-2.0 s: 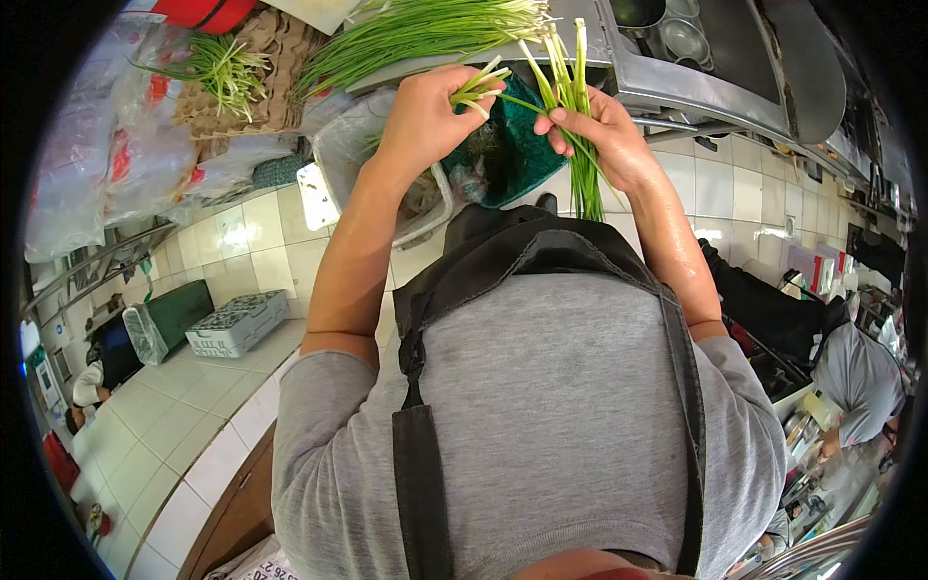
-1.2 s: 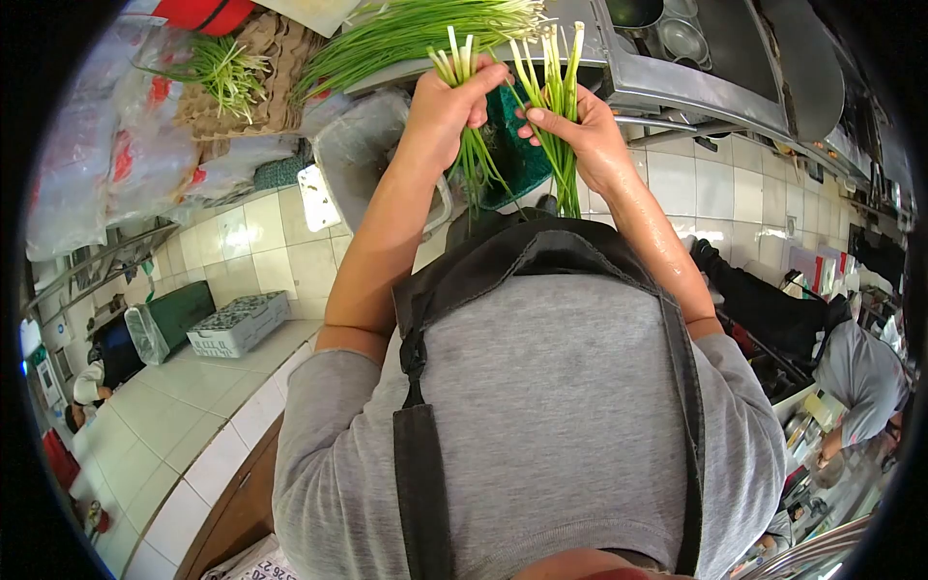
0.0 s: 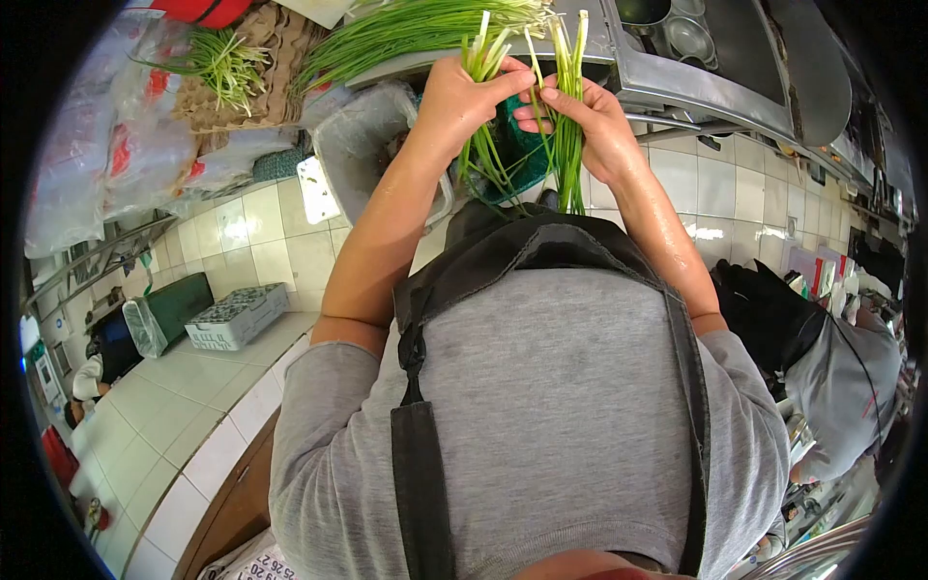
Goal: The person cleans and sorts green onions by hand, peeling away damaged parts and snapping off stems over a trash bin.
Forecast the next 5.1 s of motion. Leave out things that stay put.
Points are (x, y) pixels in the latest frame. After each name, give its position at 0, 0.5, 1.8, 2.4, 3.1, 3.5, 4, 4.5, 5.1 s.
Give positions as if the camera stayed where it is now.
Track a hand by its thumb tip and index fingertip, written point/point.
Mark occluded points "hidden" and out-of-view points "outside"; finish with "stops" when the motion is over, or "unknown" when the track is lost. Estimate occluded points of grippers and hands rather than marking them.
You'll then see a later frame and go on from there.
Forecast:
bunch of green onions: (480, 110) (434, 91) (451, 88) (471, 96) (373, 78) (308, 82) (249, 127) (437, 107) (452, 85)
bunch of green onions: (568, 113) (587, 118) (577, 102) (564, 108) (605, 140) (583, 123) (564, 111) (522, 108) (541, 121)
left hand: (531, 76)/(523, 71) (457, 35)/(454, 35) (490, 81)/(482, 66) (517, 47)/(511, 50) (360, 8)/(369, 3) (246, 29)/(270, 12) (233, 74)/(255, 64) (479, 55)/(471, 55) (500, 75)/(490, 75)
right hand: (550, 89)/(536, 88) (568, 105)/(558, 105) (554, 85)/(544, 82) (539, 90)/(532, 88) (587, 126)/(583, 124) (563, 102)/(558, 100) (551, 90)/(528, 83) (507, 84)/(491, 79) (519, 91)/(511, 89)

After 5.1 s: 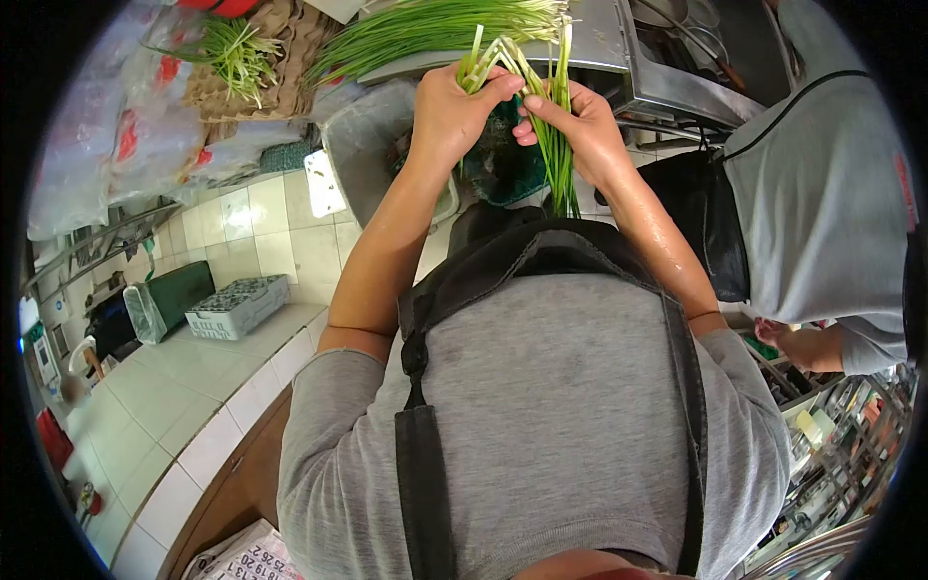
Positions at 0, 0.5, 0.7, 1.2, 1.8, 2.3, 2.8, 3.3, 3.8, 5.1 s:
bunch of green onions: (467, 87) (444, 93) (453, 95) (457, 87) (495, 101) (507, 101) (463, 90) (518, 110) (463, 89) (542, 117)
bunch of green onions: (554, 128) (581, 127) (588, 125) (599, 128) (584, 123) (590, 125) (624, 141) (599, 135) (625, 145) (617, 138)
left hand: (515, 80)/(505, 79) (483, 39)/(475, 38) (498, 51)/(490, 44) (492, 66)/(481, 66) (533, 65)/(532, 61) (559, 73)/(548, 64) (483, 23)/(474, 27) (569, 69)/(559, 66) (508, 70)/(498, 61) (576, 65)/(573, 67)
right hand: (534, 97)/(525, 94) (557, 110)/(548, 104) (568, 110)/(557, 105) (576, 112)/(570, 107) (566, 99)/(555, 91) (572, 99)/(566, 91) (610, 116)/(602, 111) (583, 109)/(573, 98) (611, 121)/(604, 118) (601, 112)/(595, 102)

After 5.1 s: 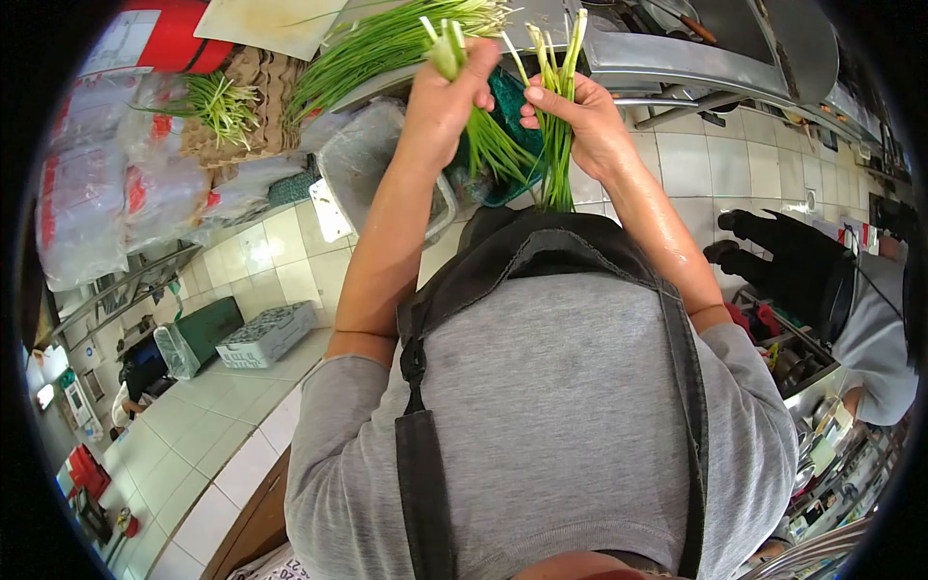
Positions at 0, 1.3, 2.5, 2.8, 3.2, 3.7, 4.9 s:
bunch of green onions: (473, 110) (423, 100) (475, 96) (450, 102) (367, 102) (412, 106) (423, 77)
bunch of green onions: (558, 113) (561, 124) (568, 106) (573, 112) (597, 125) (570, 112) (572, 104)
left hand: (490, 52)/(494, 55) (466, 47)/(453, 51) (530, 76)/(519, 76) (495, 57)/(484, 58) (346, 36)/(350, 39) (448, 51)/(442, 45) (467, 65)/(452, 66)
right hand: (534, 91)/(530, 83) (540, 103)/(523, 101) (541, 83)/(538, 77) (545, 97)/(545, 90) (574, 109)/(575, 103) (543, 96)/(536, 86) (553, 88)/(536, 97)

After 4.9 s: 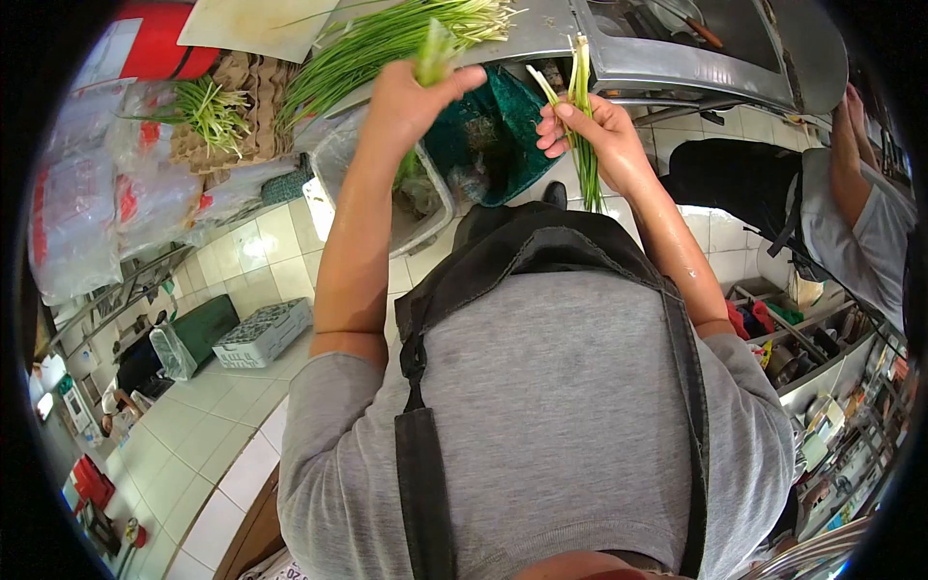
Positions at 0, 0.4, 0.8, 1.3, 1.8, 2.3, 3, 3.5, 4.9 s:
bunch of green onions: (425, 90) (468, 101) (469, 92) (470, 85) (487, 79) (394, 84) (373, 105) (289, 131) (374, 129)
bunch of green onions: (581, 122) (563, 110) (565, 104) (583, 99) (582, 98) (612, 130) (548, 53) (523, 91) (508, 126)
left hand: (472, 79)/(456, 78) (525, 75)/(514, 69) (529, 61)/(521, 56) (519, 46)/(524, 50) (545, 49)/(539, 47) (422, 12)/(422, 11) (399, 52)/(418, 49) (254, 79)/(281, 55) (408, 65)/(410, 71)
right hand: (562, 105)/(544, 112) (546, 89)/(523, 95) (541, 84)/(526, 83) (561, 71)/(544, 69) (552, 87)/(540, 84) (587, 115)/(580, 112) (505, 41)/(488, 37) (478, 107)/(482, 100) (471, 111)/(461, 113)

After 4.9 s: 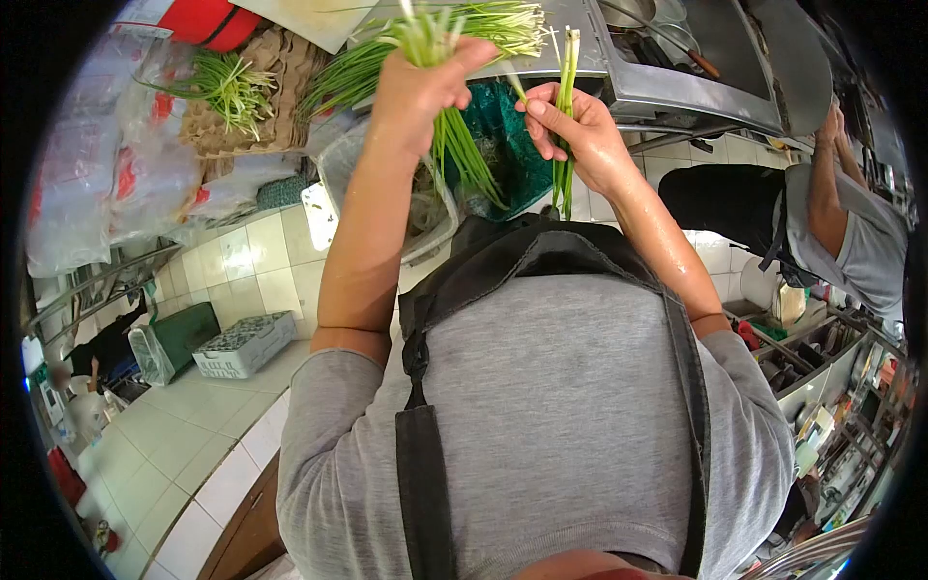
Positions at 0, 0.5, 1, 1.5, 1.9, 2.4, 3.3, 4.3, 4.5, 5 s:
bunch of green onions: (444, 104) (456, 117) (426, 103) (470, 101) (484, 107) (487, 108) (496, 105) (463, 121) (454, 121) (428, 120)
bunch of green onions: (564, 122) (565, 125) (600, 147) (601, 97) (600, 105) (608, 106) (612, 94) (598, 88) (602, 79) (596, 67)
single green onion stalk: hidden (535, 114) (528, 115) (548, 113) (547, 115) (552, 113) (542, 124) (514, 122) (502, 121) (483, 106)
left hand: (491, 51)/(485, 59) (505, 78)/(503, 76) (461, 42)/(463, 48) (530, 71)/(523, 61) (550, 78)/(536, 65) (552, 78)/(539, 70) (560, 87)/(544, 72) (525, 112)/(516, 95) (517, 113)/(508, 97) (479, 88)/(479, 80)
right hand: (535, 103)/(520, 107) (540, 103)/(515, 108) (572, 140)/(550, 136) (560, 97)/(546, 91) (554, 103)/(548, 103) (565, 94)/(554, 93) (570, 86)/(564, 87) (544, 85)/(542, 82) (550, 73)/(548, 70) (550, 77)/(550, 70)

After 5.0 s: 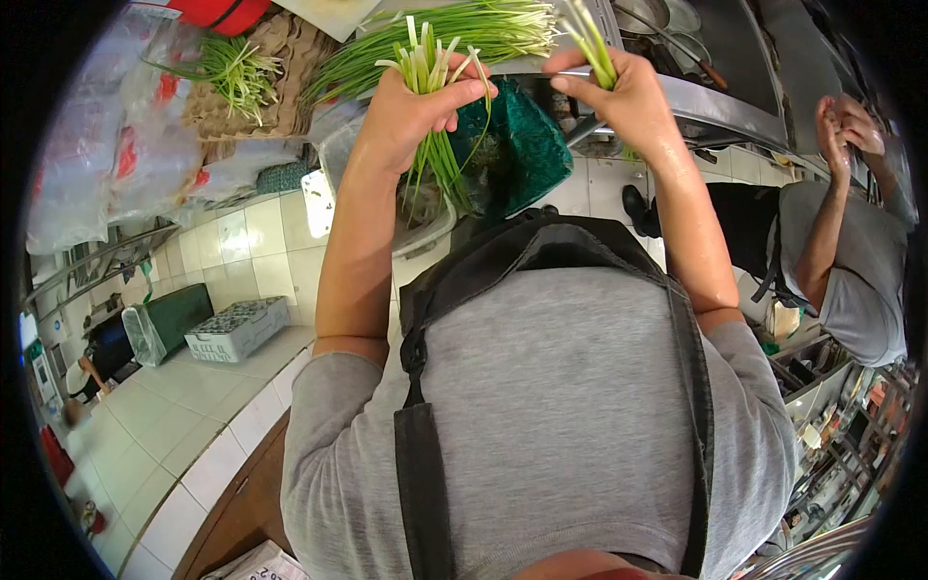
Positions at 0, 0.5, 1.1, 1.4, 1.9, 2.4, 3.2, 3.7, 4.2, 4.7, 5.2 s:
bunch of green onions: (431, 116) (449, 106) (456, 95) (417, 80) (369, 83) (369, 96) (367, 99) (358, 98) (454, 110) (468, 108) (473, 114)
bunch of green onions: (605, 72) (565, 82) (574, 87) (570, 98) (598, 123) (563, 120) (551, 119) (557, 133) (562, 125) (589, 126) (588, 121)
single green onion stalk: (487, 104) (505, 93) (520, 104) (487, 60) (441, 73) (461, 87) (462, 84) (417, 94) hidden hidden hidden
left hand: (484, 86)/(485, 78) (494, 68)/(492, 66) (503, 51)/(506, 48) (446, 19)/(449, 20) (370, 15)/(379, 12) (370, 23)/(378, 19) (374, 25)/(363, 32) (365, 31)/(375, 27) (490, 114)/(474, 106) (490, 130)/(483, 113) (516, 65)/(505, 68)
right hand: (557, 80)/(558, 72) (508, 89)/(511, 81) (518, 88)/(522, 89) (529, 112)/(531, 111) (562, 122)/(560, 118) (516, 129)/(510, 127) (510, 123)/(501, 125) (534, 117)/(503, 103) (544, 125)/(502, 102) (565, 101)/(564, 94) (564, 93)/(544, 95)

